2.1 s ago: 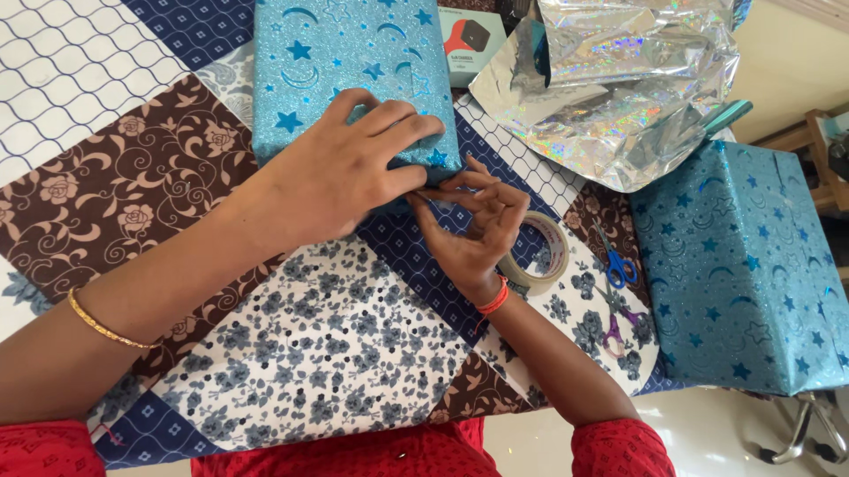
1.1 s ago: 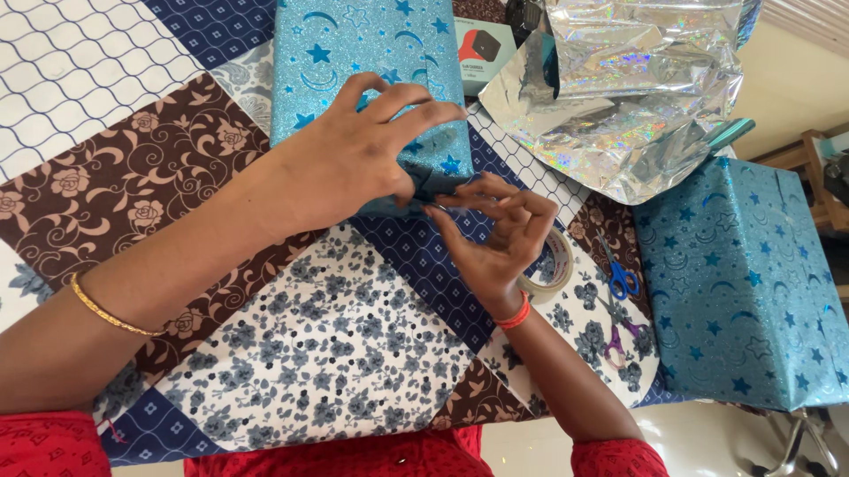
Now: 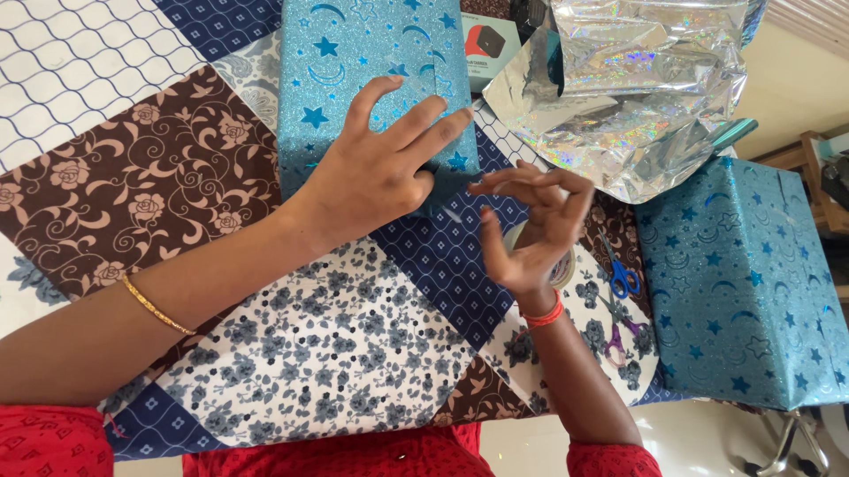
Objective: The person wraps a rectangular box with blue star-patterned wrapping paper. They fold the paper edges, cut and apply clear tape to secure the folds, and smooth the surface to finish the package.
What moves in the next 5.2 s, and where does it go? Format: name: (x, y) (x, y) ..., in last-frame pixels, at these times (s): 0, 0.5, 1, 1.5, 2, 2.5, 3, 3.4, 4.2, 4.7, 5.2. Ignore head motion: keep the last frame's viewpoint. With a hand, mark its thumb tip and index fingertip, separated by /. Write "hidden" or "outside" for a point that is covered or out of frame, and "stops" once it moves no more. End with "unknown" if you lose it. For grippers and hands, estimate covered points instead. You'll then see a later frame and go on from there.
blue star-patterned box with loose paper end: (375, 82) (377, 82) (378, 80) (377, 80) (379, 81) (381, 85) (374, 65) stops
small piece of clear tape: (454, 213) (455, 212) (451, 212) (450, 213) (450, 211) (456, 207) (454, 213) (447, 207) (458, 200) stops
left hand: (419, 178)/(394, 191) (421, 176)/(402, 182) (419, 174)/(399, 186) (419, 175)/(397, 184) (420, 175)/(400, 185) (427, 173)/(416, 176) (422, 175)/(412, 175) (423, 178)/(406, 182) (416, 197)/(414, 200) (436, 205)/(439, 185) (433, 216)/(438, 202)
right hand: (486, 205)/(539, 183) (468, 217)/(519, 179) (463, 213)/(512, 179) (467, 217)/(513, 191) (462, 222)/(513, 188) (467, 213)/(520, 187) (490, 200)/(537, 179) (455, 215)/(507, 182) (470, 211)/(523, 177) (475, 208)/(528, 179) (483, 215)/(526, 164)

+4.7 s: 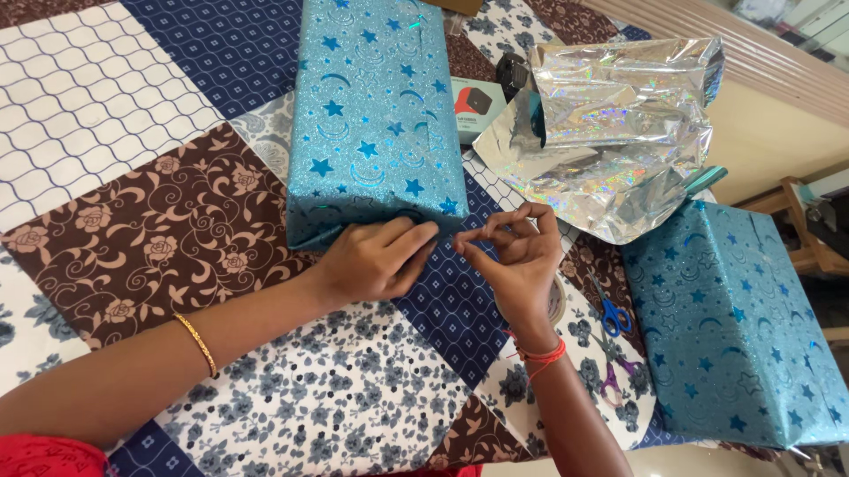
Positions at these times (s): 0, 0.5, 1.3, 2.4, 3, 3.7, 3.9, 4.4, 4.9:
blue star-patterned box with loose paper end: (375, 119) (374, 124) (376, 128) (380, 132) (377, 131) (376, 138) (379, 136) (379, 133) (376, 130)
left hand: (430, 246)/(432, 228) (427, 256)/(432, 243) (431, 258)/(435, 245) (421, 255)/(433, 241) (425, 247)/(433, 232) (432, 250)/(431, 238) (424, 247)/(431, 236) (424, 254)/(432, 239) (434, 256)/(453, 231)
right hand: (467, 247)/(513, 219) (474, 253)/(510, 206) (459, 242)/(513, 201) (468, 244)/(484, 240) (467, 245)/(476, 275) (480, 252)/(477, 285) (498, 243)/(492, 258) (457, 248)/(508, 235) (474, 245)/(521, 226)

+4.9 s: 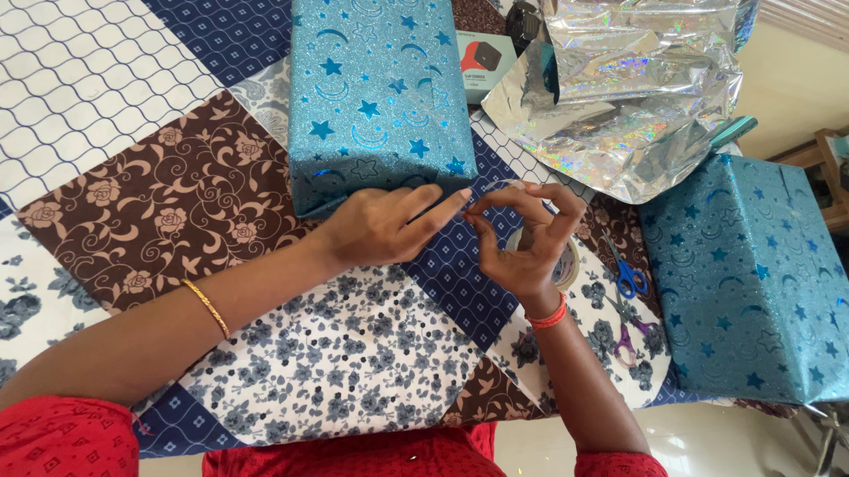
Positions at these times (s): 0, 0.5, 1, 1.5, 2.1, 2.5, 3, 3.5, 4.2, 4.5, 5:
blue star-patterned box with loose paper end: (379, 90) (379, 92) (384, 89) (383, 56) (381, 66) (382, 77) (389, 87) (377, 91) stops
small piece of clear tape: (466, 212) (457, 202) (468, 194) (470, 193) (470, 199) (475, 193) (482, 192) (479, 185) hidden hidden hidden
left hand: (441, 224)/(460, 196) (403, 212)/(407, 200) (393, 187)/(450, 191) (371, 181)/(465, 193) (378, 176)/(481, 180) (369, 174)/(482, 186) (381, 184)/(478, 188) (381, 190)/(477, 182) (398, 194)/(454, 197) (393, 194)/(455, 197) (382, 191)/(454, 199)
right hand: (482, 213)/(531, 191) (478, 204)/(524, 192) (483, 203)/(523, 197) (480, 196)/(522, 199) (473, 207)/(504, 221) (481, 199)/(514, 211) (485, 190)/(518, 193) (481, 190)/(513, 197) (461, 176)/(497, 145) (455, 174)/(494, 124) (513, 207)/(571, 185)

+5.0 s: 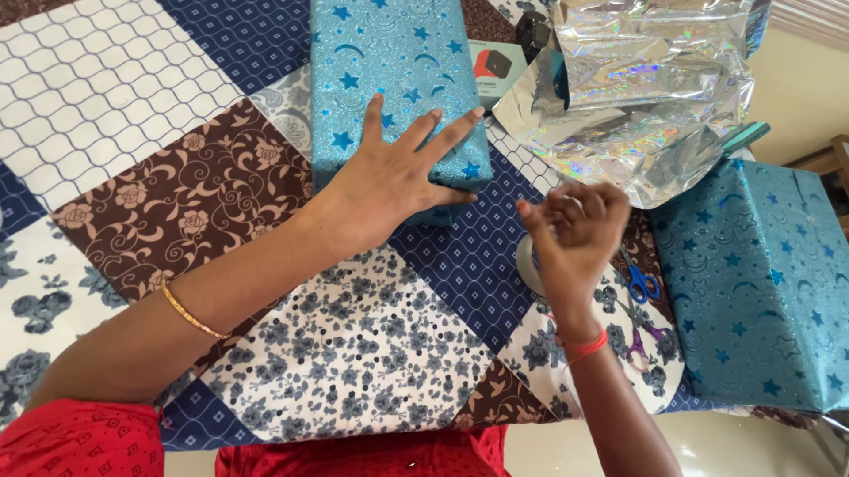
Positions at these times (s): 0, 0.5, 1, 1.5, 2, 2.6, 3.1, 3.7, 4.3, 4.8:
left hand: (397, 194)/(469, 201) (409, 196)/(466, 194) (395, 202)/(471, 200) (385, 212)/(365, 212) (360, 219)/(376, 211) (357, 207)/(360, 198) (357, 204)/(319, 188) (364, 206)/(297, 113) (374, 201)/(306, 110) (376, 201)/(307, 112)
right hand: (527, 209)/(585, 186) (412, 270)/(410, 256) (392, 299)/(379, 286) (399, 299)/(407, 278) (390, 235)/(404, 218) (382, 206)/(392, 204) (368, 217)/(384, 217) (369, 196)/(383, 197) (373, 189)/(388, 192) (371, 187)/(384, 190)

